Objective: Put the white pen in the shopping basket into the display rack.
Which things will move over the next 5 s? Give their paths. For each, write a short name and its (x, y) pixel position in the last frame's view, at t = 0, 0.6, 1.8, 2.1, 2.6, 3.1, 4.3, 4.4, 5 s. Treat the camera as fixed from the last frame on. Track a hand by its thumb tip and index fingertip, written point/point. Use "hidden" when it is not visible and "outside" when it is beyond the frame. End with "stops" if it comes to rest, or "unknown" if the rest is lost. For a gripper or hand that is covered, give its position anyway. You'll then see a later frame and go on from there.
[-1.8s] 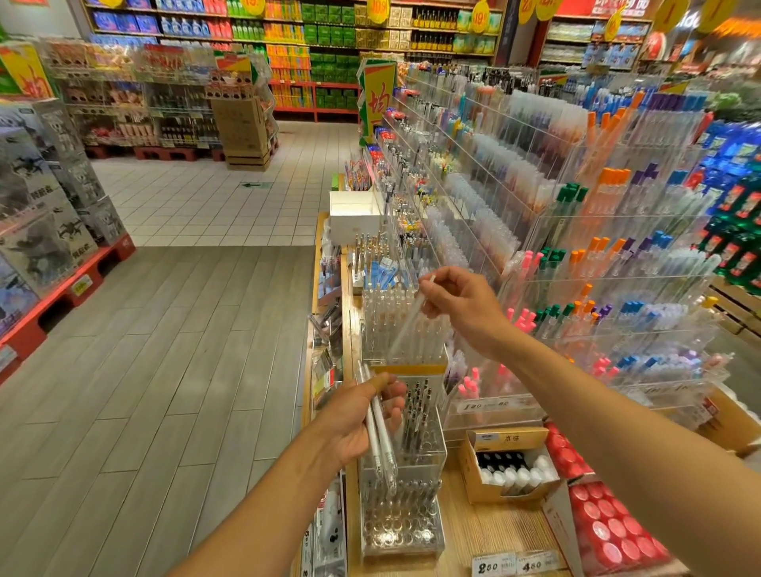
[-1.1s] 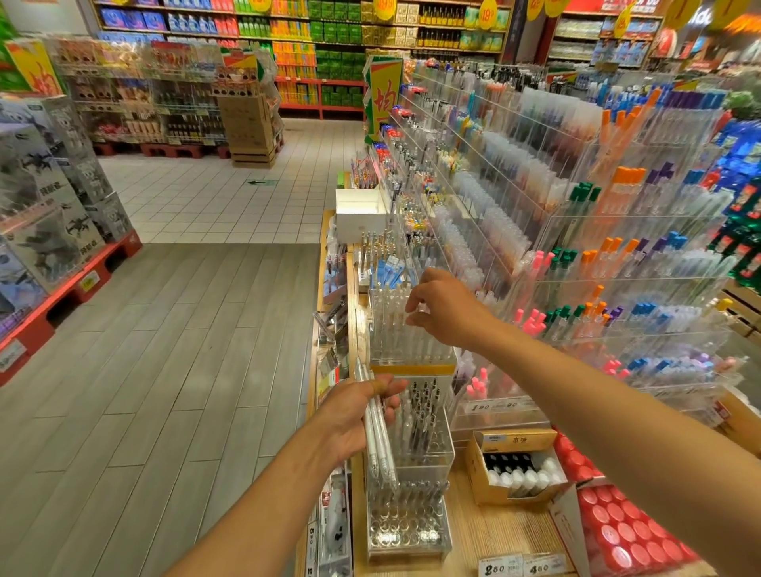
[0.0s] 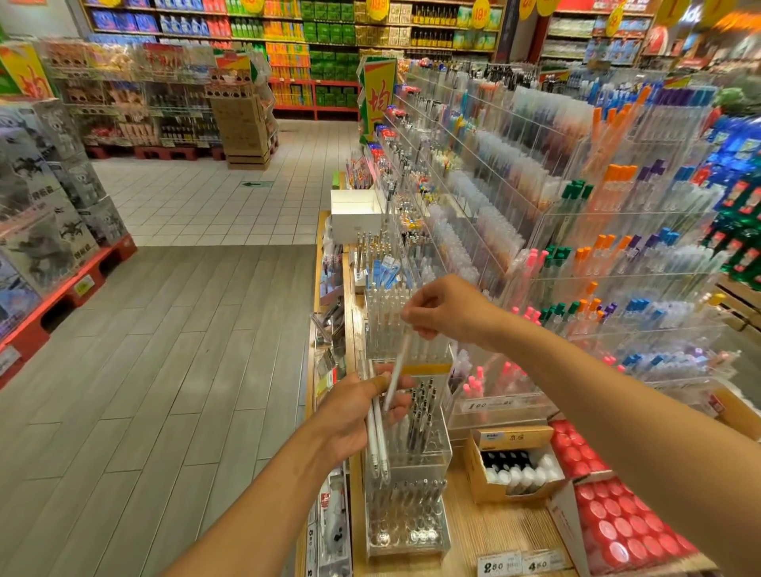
bunch of white pens: (376, 428) (369, 426) (351, 394) (342, 363) (341, 324) (345, 305) hidden hidden hidden
white pen: (398, 366) (405, 310) hidden hidden hidden hidden hidden hidden hidden
white pen: hidden hidden (384, 332) (394, 312) (390, 312) hidden hidden hidden hidden
left hand: (394, 378)/(403, 372) (382, 386)/(389, 377) (351, 341)/(367, 363) (335, 312)/(336, 330) (347, 310)/(342, 312) (355, 313)/(356, 315) (370, 342)/(366, 352) (370, 343)/(370, 356) (460, 411)/(479, 431)
right hand: (403, 314)/(407, 321) (414, 285)/(397, 283) (394, 292)/(392, 297) (397, 287)/(393, 286) (392, 293)/(387, 291) (383, 308)/(379, 303) (462, 305)/(456, 295) (478, 311)/(468, 306) (651, 478)/(602, 470)

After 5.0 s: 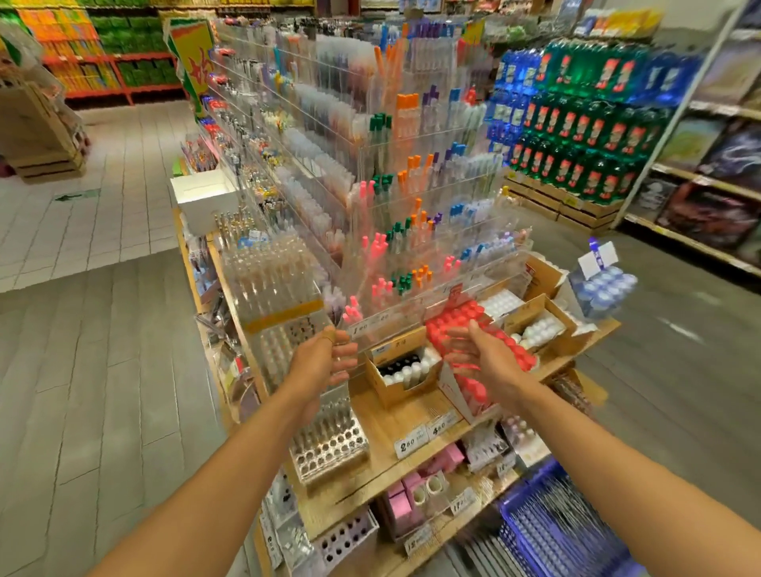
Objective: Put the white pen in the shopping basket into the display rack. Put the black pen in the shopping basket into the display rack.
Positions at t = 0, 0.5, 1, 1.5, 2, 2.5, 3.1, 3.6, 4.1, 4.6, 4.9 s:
left hand: (329, 329)/(350, 338) (540, 446)/(557, 460) (623, 485)/(636, 496) (580, 487)/(590, 497) (542, 502)/(551, 507) (531, 501)/(538, 506) (538, 510)/(541, 513) (529, 516)/(525, 517) (536, 513)/(532, 517) (531, 518)/(524, 521) (535, 512)/(526, 520)
right hand: (469, 321)/(444, 332) (679, 454)/(651, 464) (719, 501)/(703, 507) (631, 508)/(630, 507) (569, 528)/(569, 530) (564, 534)/(564, 526) (550, 538)/(554, 537) (558, 528)/(554, 517) (546, 533)/(546, 533) (561, 527)/(561, 523) (547, 528)/(548, 528)

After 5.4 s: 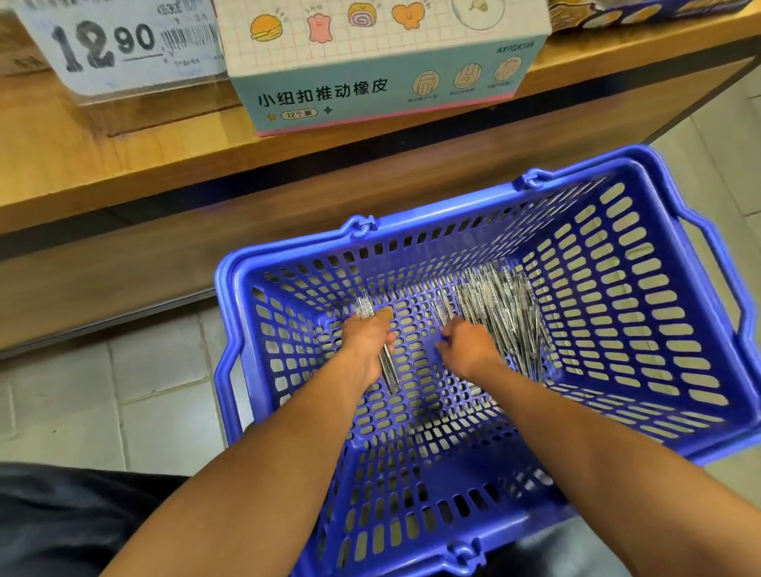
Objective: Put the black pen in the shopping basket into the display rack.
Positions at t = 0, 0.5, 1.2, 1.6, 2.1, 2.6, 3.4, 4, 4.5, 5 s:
left hand: (389, 311)/(376, 315) (393, 316)/(376, 320) (386, 308)/(372, 319) (401, 308)/(404, 316) (408, 294)/(391, 310) (397, 311)/(390, 315) (405, 310)/(389, 319) (397, 324)/(386, 326) (419, 312)/(388, 321) (403, 325)/(386, 326)
right hand: (442, 342)/(447, 336) (458, 348)/(464, 337) (437, 324)/(437, 324) (459, 342)/(466, 327) (398, 356)/(404, 352) (477, 336)/(492, 330) (437, 335)/(444, 343) (453, 336)/(461, 330) (396, 346)/(399, 340) (458, 341)/(463, 330)

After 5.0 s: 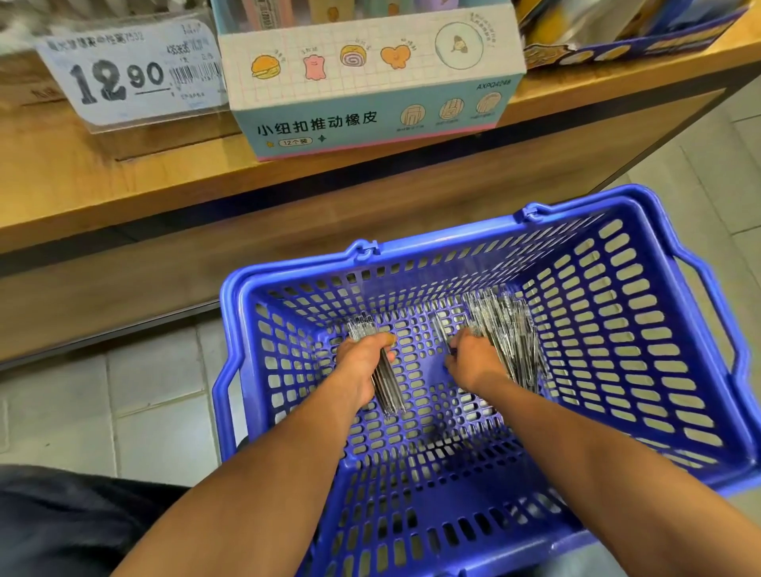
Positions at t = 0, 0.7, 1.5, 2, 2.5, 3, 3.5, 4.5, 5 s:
bunch of black pens: (378, 365) (382, 360) (385, 353) stops
left hand: (397, 339)/(381, 341) (399, 340)/(387, 340) (399, 331)/(387, 332) (399, 331)/(388, 331) (398, 335)/(384, 335) (400, 321)/(378, 329) (401, 328)/(386, 332) (407, 314)/(388, 324) (404, 327)/(396, 333)
right hand: (452, 356)/(457, 345) (444, 309)/(457, 295) (438, 236)/(467, 251) (460, 319)/(467, 314) (478, 345)/(473, 329) (400, 323)/(404, 327) (395, 335)/(399, 334) (390, 338)/(389, 331) (478, 349)/(482, 333)

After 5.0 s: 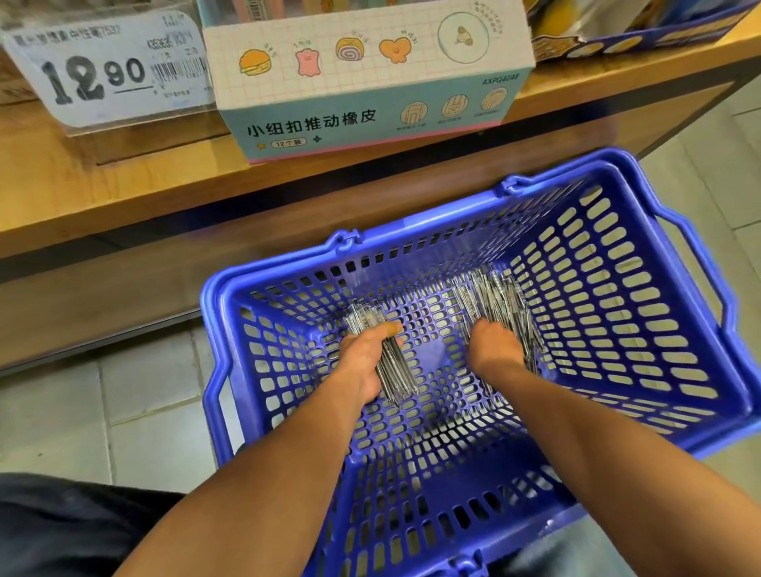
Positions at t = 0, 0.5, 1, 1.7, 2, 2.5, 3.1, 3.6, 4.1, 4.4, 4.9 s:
bunch of black pens: (385, 356) (392, 349) (387, 349) (387, 354) (386, 355) (388, 352) (385, 354) (387, 353) (386, 352) (361, 352) hidden
left hand: (404, 330)/(396, 336) (403, 322)/(405, 329) (404, 330)/(402, 332) (403, 336)/(397, 337) (404, 337)/(395, 338) (411, 329)/(381, 336) (406, 337)/(384, 339) (407, 339)/(384, 341) (411, 348)/(397, 349) (393, 354)/(384, 351) unknown
right hand: (479, 350)/(483, 334) (405, 331)/(404, 320) (407, 334)/(404, 332) (477, 328)/(481, 308) (444, 331)/(448, 333) (400, 347)/(400, 339) (434, 326)/(427, 325) (476, 323)/(479, 319) (485, 333)/(486, 328) (477, 333)/(480, 336) unknown

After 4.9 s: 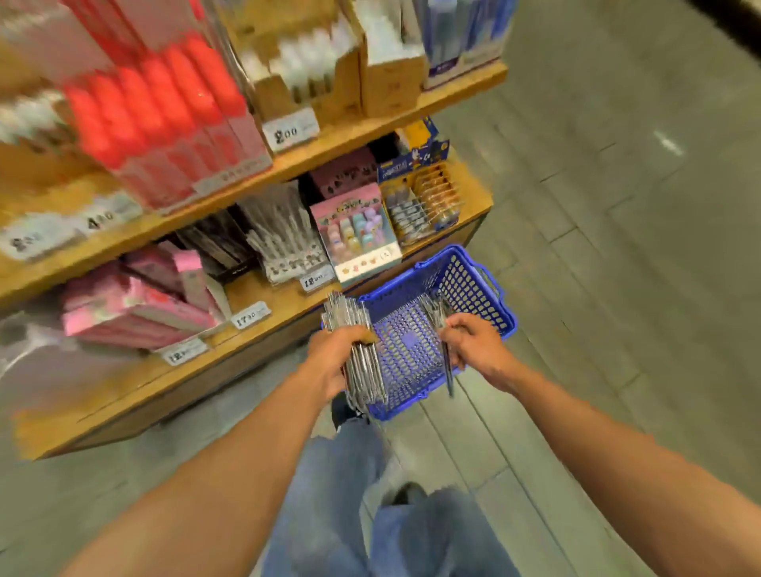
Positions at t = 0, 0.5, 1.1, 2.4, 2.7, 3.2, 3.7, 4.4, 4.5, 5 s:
bunch of black pens: (357, 351) (171, 389) outside outside outside outside outside outside outside outside
black pen: (446, 351) (376, 318) outside outside outside hidden hidden hidden hidden hidden
left hand: (373, 346)/(372, 343) (202, 370)/(209, 365) outside outside outside outside outside outside outside outside
right hand: (441, 335)/(444, 335) (362, 280)/(364, 285) outside outside outside outside outside outside outside outside

